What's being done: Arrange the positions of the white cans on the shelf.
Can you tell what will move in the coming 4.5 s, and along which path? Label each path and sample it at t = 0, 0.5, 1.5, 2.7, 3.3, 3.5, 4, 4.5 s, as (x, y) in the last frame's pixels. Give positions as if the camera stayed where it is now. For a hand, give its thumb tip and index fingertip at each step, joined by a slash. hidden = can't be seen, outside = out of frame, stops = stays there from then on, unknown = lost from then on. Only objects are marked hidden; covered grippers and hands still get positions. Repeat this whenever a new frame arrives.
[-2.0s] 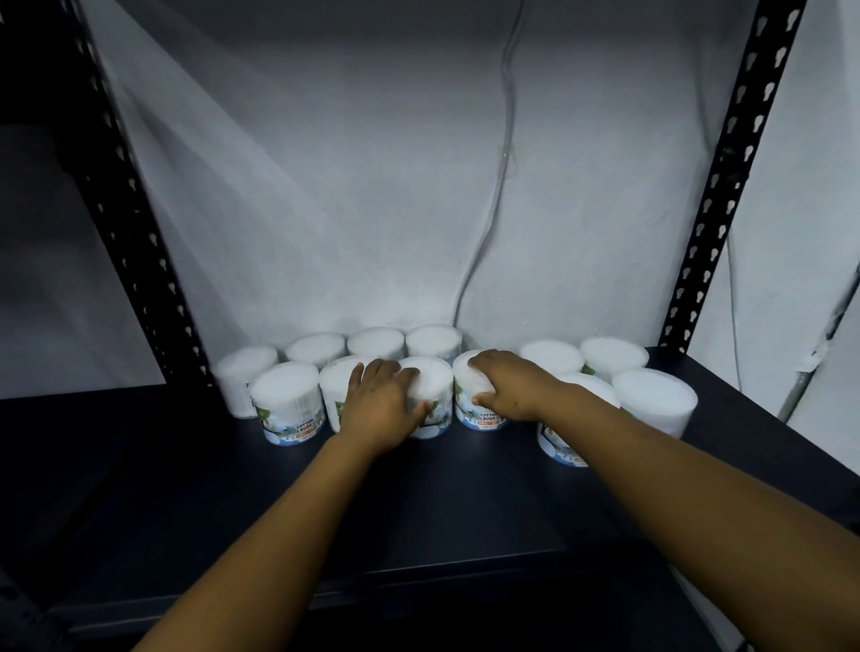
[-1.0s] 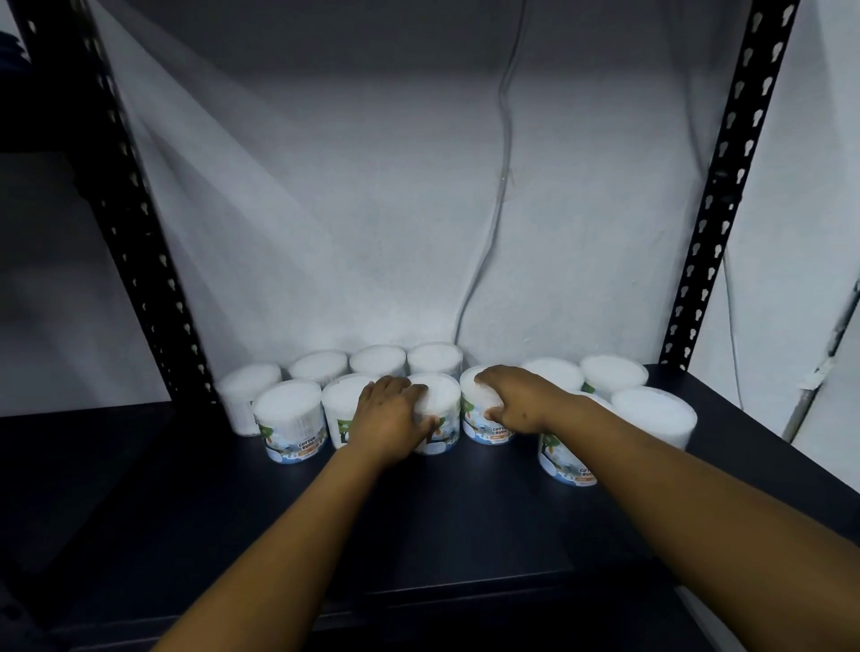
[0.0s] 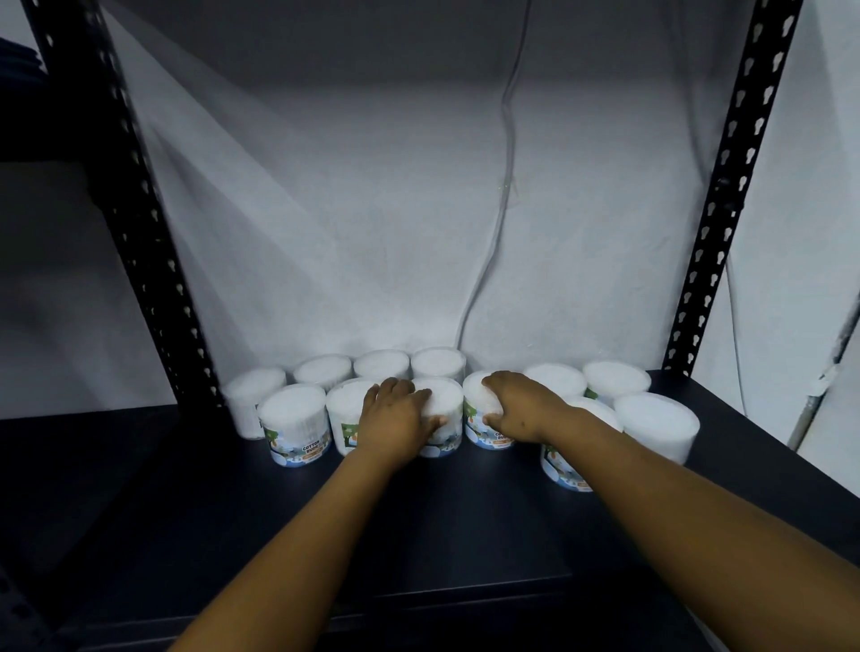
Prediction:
right hand: (483, 416)/(485, 380) (482, 414)/(484, 378) (483, 416)/(486, 376) (483, 414)/(483, 373) (484, 413)/(486, 372) (484, 413)/(486, 372) (483, 413)/(486, 377) (466, 403)/(477, 374)

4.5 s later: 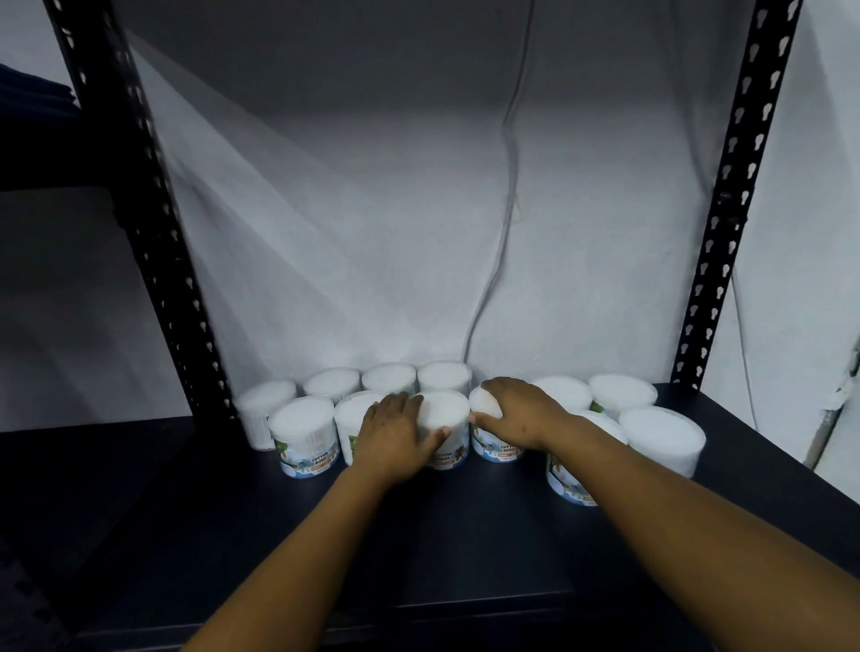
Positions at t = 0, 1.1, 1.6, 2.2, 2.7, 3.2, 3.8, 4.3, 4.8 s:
white cotton bud can: (357, 426) (370, 430) (369, 403) (364, 380) (395, 483) (426, 513) (431, 517) (443, 495) (447, 481)
white cotton bud can: (445, 378) (436, 379) (435, 361) (449, 359) (481, 480) (507, 511) (507, 509) (511, 488) (513, 475)
left hand: (445, 426)/(420, 393) (391, 425)/(373, 384) (390, 397)/(369, 360) (391, 374)/(362, 322) (431, 484)/(402, 417) (455, 519)/(427, 451) (439, 527)/(422, 469) (446, 494)/(435, 452) (451, 479)/(439, 441)
right hand: (471, 416)/(481, 387) (416, 385)/(426, 357) (419, 362)/(424, 329) (428, 355)/(433, 317) (452, 481)/(454, 429) (487, 511)/(487, 473) (498, 530)/(499, 462) (505, 505)/(505, 446) (505, 488)/(505, 433)

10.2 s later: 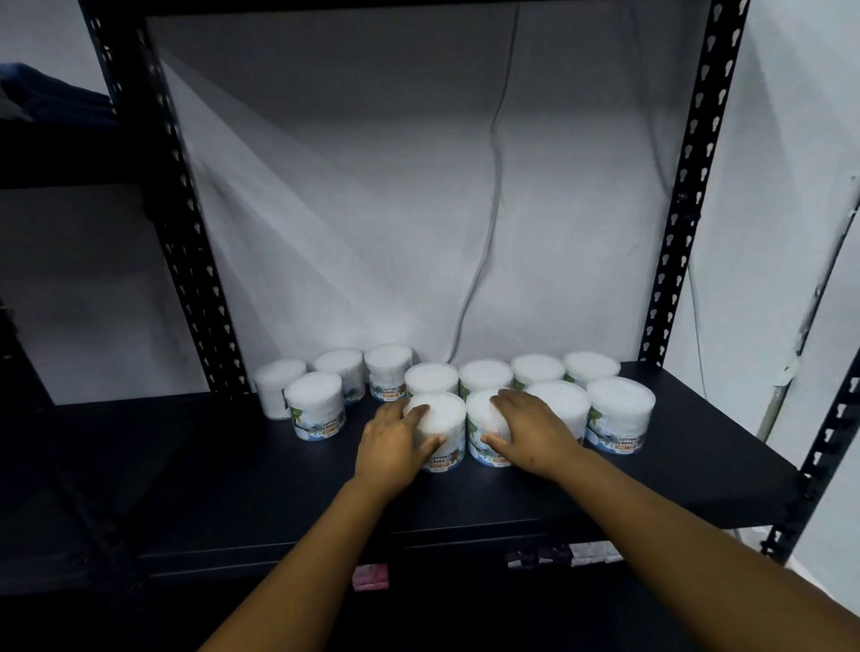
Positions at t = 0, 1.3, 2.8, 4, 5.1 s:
white cotton bud can: (493, 429) (478, 415) stops
white cotton bud can: (388, 372) (388, 372) (386, 372) (367, 396) (368, 405)
left hand: (440, 432)/(424, 399) (438, 431)/(409, 394) (342, 393)/(317, 361) (331, 403)/(315, 365) (328, 414)/(311, 375)
right hand: (482, 432)/(491, 394) (478, 429)/(492, 393) (367, 376)/(379, 345) (355, 399)/(353, 358) (348, 407)/(356, 372)

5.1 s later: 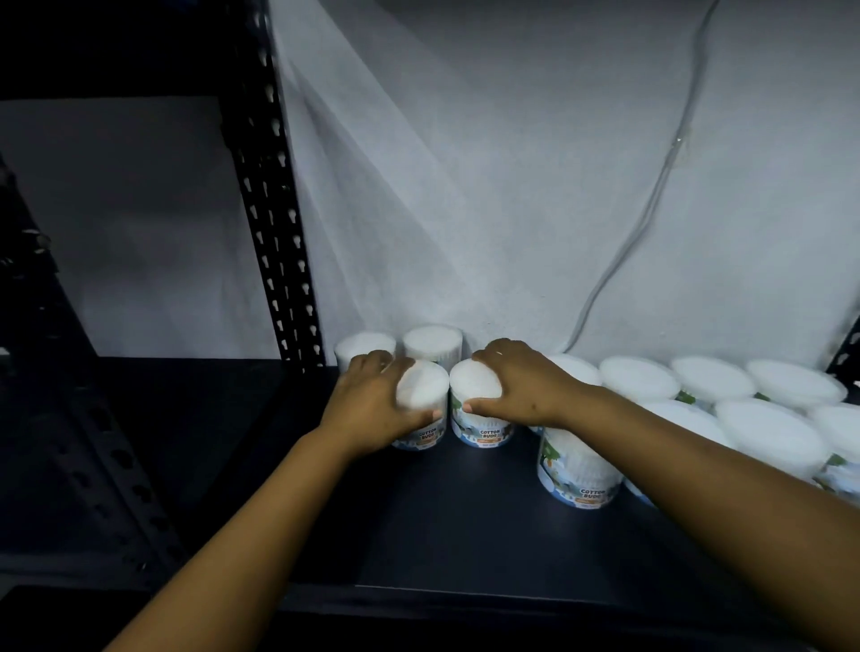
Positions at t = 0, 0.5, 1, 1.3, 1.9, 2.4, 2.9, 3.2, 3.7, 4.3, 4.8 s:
white cotton bud can: (364, 354) (364, 354) (364, 354) (364, 354) (364, 354) (364, 354) (364, 354) (364, 354) (368, 365) (367, 355) (362, 302)
white cotton bud can: (433, 347) (433, 347) (433, 347) (433, 347) (433, 347) (433, 347) (433, 347) (433, 347) (428, 347) (425, 342) (429, 296)
left hand: (439, 412)/(411, 357) (406, 403)/(407, 374) (413, 406)/(405, 376) (416, 404)/(413, 372) (418, 406)/(408, 372) (417, 403)/(408, 372) (409, 375)/(388, 347) (389, 351)/(366, 324) (388, 365)/(366, 329) (380, 356)/(359, 324) (373, 306)/(350, 262)
right hand: (462, 406)/(468, 358) (468, 405)/(476, 375) (473, 406)/(479, 374) (475, 406)/(479, 370) (475, 406)/(481, 374) (476, 407)/(481, 373) (443, 372)/(454, 337) (418, 350)/(432, 315) (406, 351)/(421, 315) (406, 344)/(416, 312) (409, 290)/(418, 247)

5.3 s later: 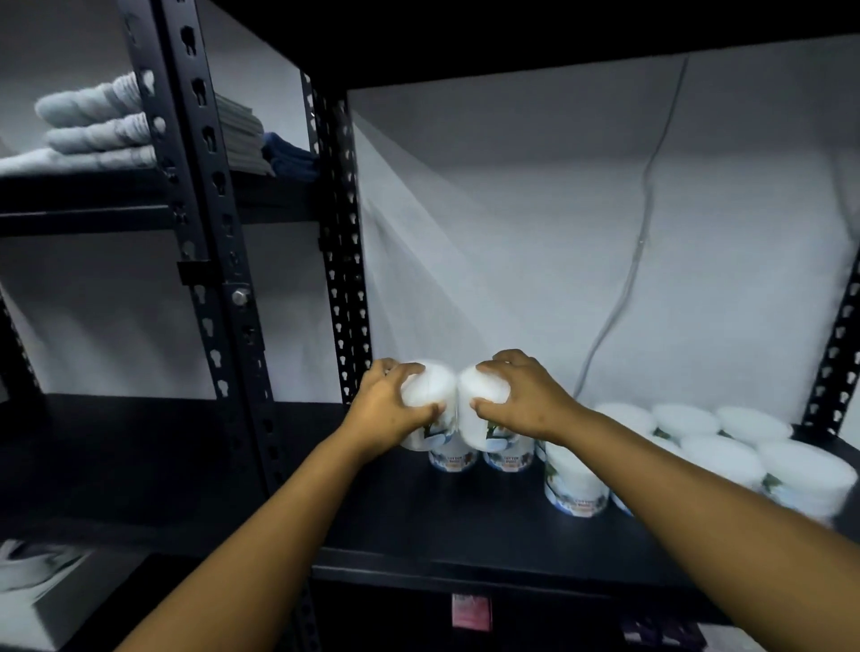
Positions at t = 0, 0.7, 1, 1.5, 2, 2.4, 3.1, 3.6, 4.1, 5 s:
white cotton bud can: (429, 405) (446, 488) (450, 487) (450, 480) stops
white cotton bud can: (486, 407) (507, 487) (508, 489) (508, 484) stops
left hand: (440, 406)/(422, 366) (458, 489)/(440, 447) (463, 492)/(442, 446) (454, 485)/(439, 450) (454, 478)/(442, 447) (468, 476)/(441, 433) (460, 475)/(445, 441) (459, 476)/(447, 444) (456, 476)/(446, 441) (452, 473)/(447, 443)
right hand: (474, 404)/(479, 366) (490, 491)/(496, 448) (489, 489)/(502, 455) (502, 491)/(506, 461) (502, 485)/(507, 460) (505, 485)/(519, 432) (508, 489)/(512, 438) (519, 494)/(515, 440) (513, 493)/(516, 441) (508, 498)/(516, 446)

